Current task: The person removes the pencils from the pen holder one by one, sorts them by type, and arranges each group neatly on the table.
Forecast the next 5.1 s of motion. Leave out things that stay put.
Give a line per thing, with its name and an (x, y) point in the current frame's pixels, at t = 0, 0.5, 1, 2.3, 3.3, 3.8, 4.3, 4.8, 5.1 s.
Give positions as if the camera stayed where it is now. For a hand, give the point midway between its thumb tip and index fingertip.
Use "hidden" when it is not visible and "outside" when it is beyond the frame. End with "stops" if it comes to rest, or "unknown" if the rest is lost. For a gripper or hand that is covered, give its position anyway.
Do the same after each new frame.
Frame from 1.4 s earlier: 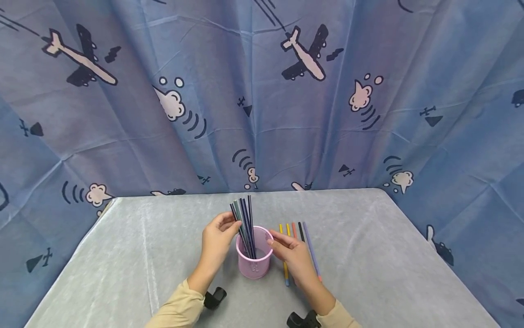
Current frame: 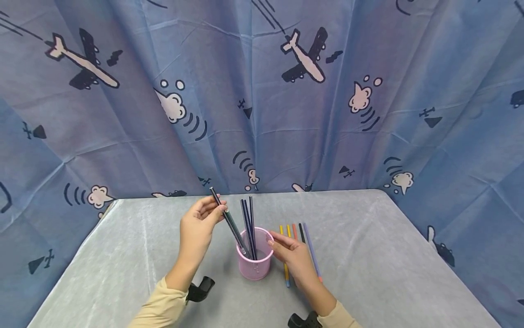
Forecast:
dark blue pencil: (228, 221) (218, 217) (216, 228) (219, 251) (220, 256) stops
left hand: (232, 201) (220, 197) (221, 203) (234, 226) (235, 233) (235, 234) (233, 236) (232, 224) (235, 224)

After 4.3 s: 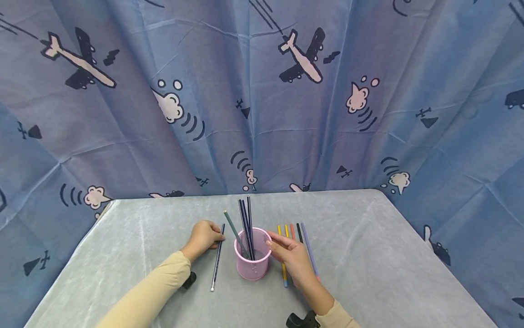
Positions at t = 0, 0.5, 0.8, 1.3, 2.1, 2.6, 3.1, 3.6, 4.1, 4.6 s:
green pencil: (237, 234) (237, 234) (237, 234) (237, 234) (237, 234) (236, 235) (235, 232) (228, 227) (221, 220) (210, 217)
left hand: (231, 236) (230, 224) (233, 224) (238, 226) (245, 228) (246, 227) (243, 223) (236, 215) (226, 208) (216, 205)

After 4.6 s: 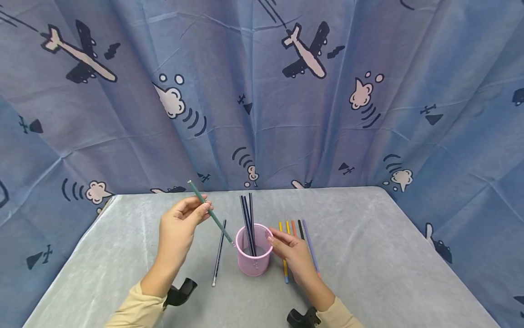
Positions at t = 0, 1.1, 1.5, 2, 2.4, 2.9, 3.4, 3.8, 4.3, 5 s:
green pencil: (212, 213) (218, 231) (218, 239) (215, 244) (213, 246) (211, 247) (212, 249) stops
left hand: (218, 202) (228, 214) (229, 221) (229, 224) (227, 226) (226, 229) (227, 232) stops

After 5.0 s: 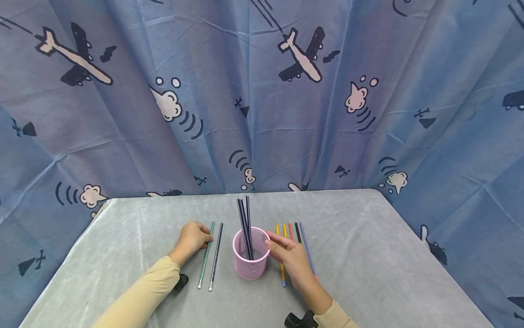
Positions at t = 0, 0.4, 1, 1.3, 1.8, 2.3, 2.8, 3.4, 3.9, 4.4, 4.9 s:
dark blue pencil: (243, 229) (243, 229) (243, 229) (243, 229) (243, 229) (243, 229) (244, 228) (243, 228) (240, 223) (230, 214) (212, 216)
left hand: (220, 237) (220, 237) (222, 230) (229, 227) (244, 223) (251, 219) (250, 217) (250, 213) (244, 204) (232, 197) (217, 198)

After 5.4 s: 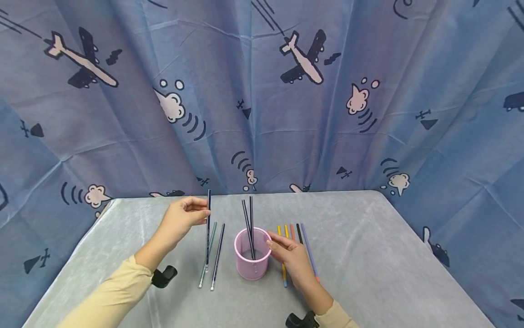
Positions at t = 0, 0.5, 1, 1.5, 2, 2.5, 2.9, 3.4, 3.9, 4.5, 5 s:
dark blue pencil: (208, 231) (202, 242) (199, 249) (199, 254) (198, 255) (202, 251) stops
dark striped pencil: (248, 229) (248, 229) (248, 229) (248, 229) (248, 229) (248, 229) (248, 229) (248, 229) (248, 229) (241, 222) (230, 214)
left hand: (218, 207) (217, 219) (215, 227) (213, 234) (213, 235) (234, 221) (249, 216) (255, 213) (256, 211) (247, 201) (234, 192)

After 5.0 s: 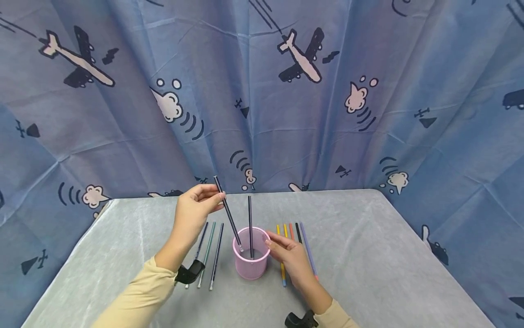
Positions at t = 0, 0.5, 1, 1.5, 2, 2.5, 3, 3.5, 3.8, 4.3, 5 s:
dark striped pencil: (228, 214) (210, 209) (199, 223) (193, 239) (188, 248) (188, 252) (188, 253) (188, 255) (193, 246) stops
left hand: (232, 192) (212, 187) (207, 195) (210, 212) (207, 223) (206, 228) (206, 232) (205, 232) (216, 218) (240, 213) (260, 212)

